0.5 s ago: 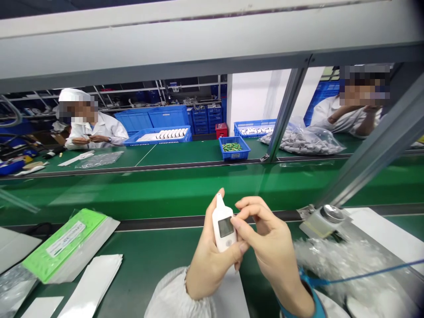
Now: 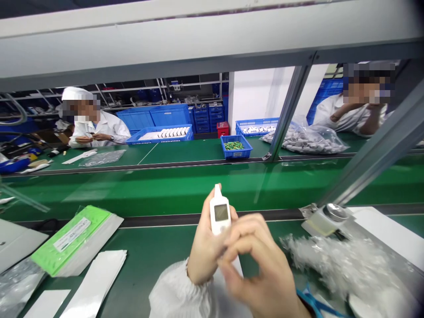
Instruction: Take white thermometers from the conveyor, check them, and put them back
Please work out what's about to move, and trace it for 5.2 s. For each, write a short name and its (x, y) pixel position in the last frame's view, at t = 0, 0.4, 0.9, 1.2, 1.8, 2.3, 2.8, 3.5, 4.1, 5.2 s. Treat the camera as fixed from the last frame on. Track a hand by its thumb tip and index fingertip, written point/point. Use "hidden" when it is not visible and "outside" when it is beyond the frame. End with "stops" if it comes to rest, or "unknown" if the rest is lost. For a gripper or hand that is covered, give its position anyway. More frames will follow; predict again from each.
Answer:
white digital thermometer: (220, 215) (213, 219) (204, 245) (213, 277) (214, 275) (214, 275) (226, 253) (234, 255) (237, 259) (245, 273)
left hand: (240, 221)/(215, 186) (237, 226)/(215, 182) (219, 244)/(208, 228) (229, 281)/(217, 254) (227, 282)/(217, 255) (230, 280)/(218, 254) (252, 272)/(235, 224) (260, 278)/(245, 229) (263, 283)/(246, 230) (256, 270)/(258, 251)
right hand: (224, 253)/(228, 267) (309, 235)/(313, 233) (261, 273)/(258, 272) (241, 315)/(237, 313) (239, 311)/outside outside (234, 260)/(235, 270) (239, 248)/(242, 257) (240, 250)/(243, 258) (238, 239)/(235, 232)

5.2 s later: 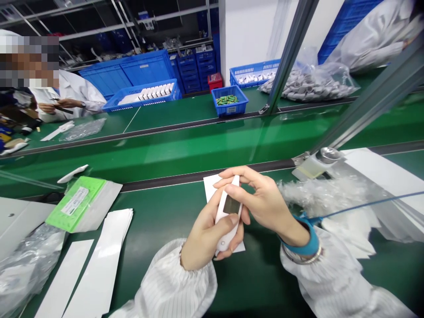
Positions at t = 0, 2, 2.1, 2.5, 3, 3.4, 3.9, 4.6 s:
white digital thermometer: (229, 212) (229, 130) stops
white digital thermometer: (72, 174) hidden (116, 142) (215, 158) (226, 170) (216, 162) (201, 164) (188, 186)
stack of glossy white backing sheets: (221, 208) (221, 208) (221, 208) (221, 208) (221, 208) (221, 208) (221, 208) (223, 226)
right hand: (224, 186)/(221, 181) (228, 172)/(225, 177) (228, 172)/(225, 177) (228, 160)/(229, 154) (237, 159)/(236, 165) (235, 195)/(237, 205) unknown

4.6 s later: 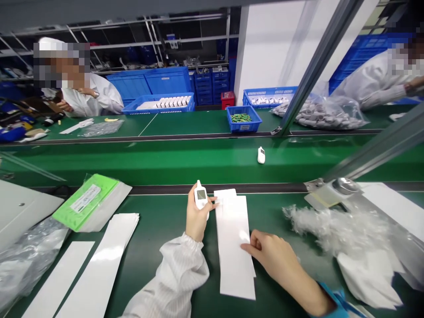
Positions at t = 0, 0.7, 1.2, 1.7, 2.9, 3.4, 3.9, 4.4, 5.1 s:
white digital thermometer: (201, 197) (215, 193) (216, 193) (215, 193) (234, 204) (234, 205) (237, 212) (236, 205) (196, 155)
stack of glossy white backing sheets: (235, 246) (235, 245) (236, 245) (231, 245) (241, 257) (241, 257) (241, 257) (241, 257) (233, 241)
left hand: (214, 199)/(199, 183) (227, 196)/(213, 182) (227, 197)/(214, 182) (228, 197)/(213, 182) (252, 221)/(238, 182) (253, 219)/(239, 181) (243, 206)/(242, 184) (238, 194)/(236, 176) (206, 155)/(202, 151)
right hand: (246, 241)/(258, 248) (236, 200)/(233, 201) (236, 198)/(234, 202) (232, 205)/(231, 204) (236, 197)/(239, 203) (237, 197)/(239, 203) (242, 191)/(245, 183) (252, 184)/(250, 179) (242, 214)/(242, 211)

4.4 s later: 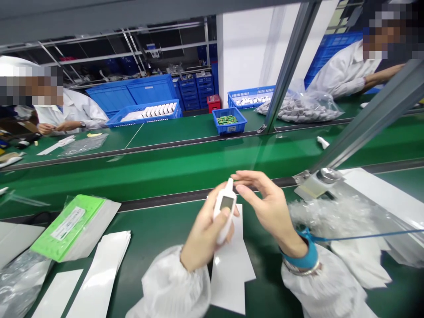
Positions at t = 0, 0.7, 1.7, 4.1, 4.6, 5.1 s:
white digital thermometer: (225, 210) (185, 163) (201, 160) stops
white digital thermometer: hidden hidden (5, 196) (5, 196) (32, 174) (59, 152)
stack of glossy white backing sheets: (231, 261) (230, 245) (231, 244) (219, 212) stops
left hand: (226, 199)/(223, 180) (195, 161)/(191, 157) (224, 193)/(228, 198) (45, 180)/(47, 179) unknown
right hand: (239, 186)/(237, 181) (236, 217)/(237, 213) (229, 194)/(230, 197) unknown

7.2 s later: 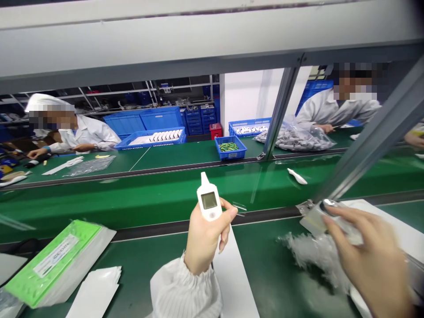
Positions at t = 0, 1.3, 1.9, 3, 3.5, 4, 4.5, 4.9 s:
white digital thermometer: (209, 202) (240, 216) (243, 220) stops
left hand: (236, 206)/(229, 211) (261, 226)/(244, 200) (268, 234)/(249, 203) (266, 232)/(251, 203) (267, 235)/(252, 204) (267, 236)/(253, 204) (270, 237)/(251, 204) (274, 239)/(252, 205)
right hand: (310, 217)/(307, 214) (248, 215)/(248, 222) (249, 212)/(250, 219) (250, 216)/(255, 222) (250, 213)/(253, 220) stops

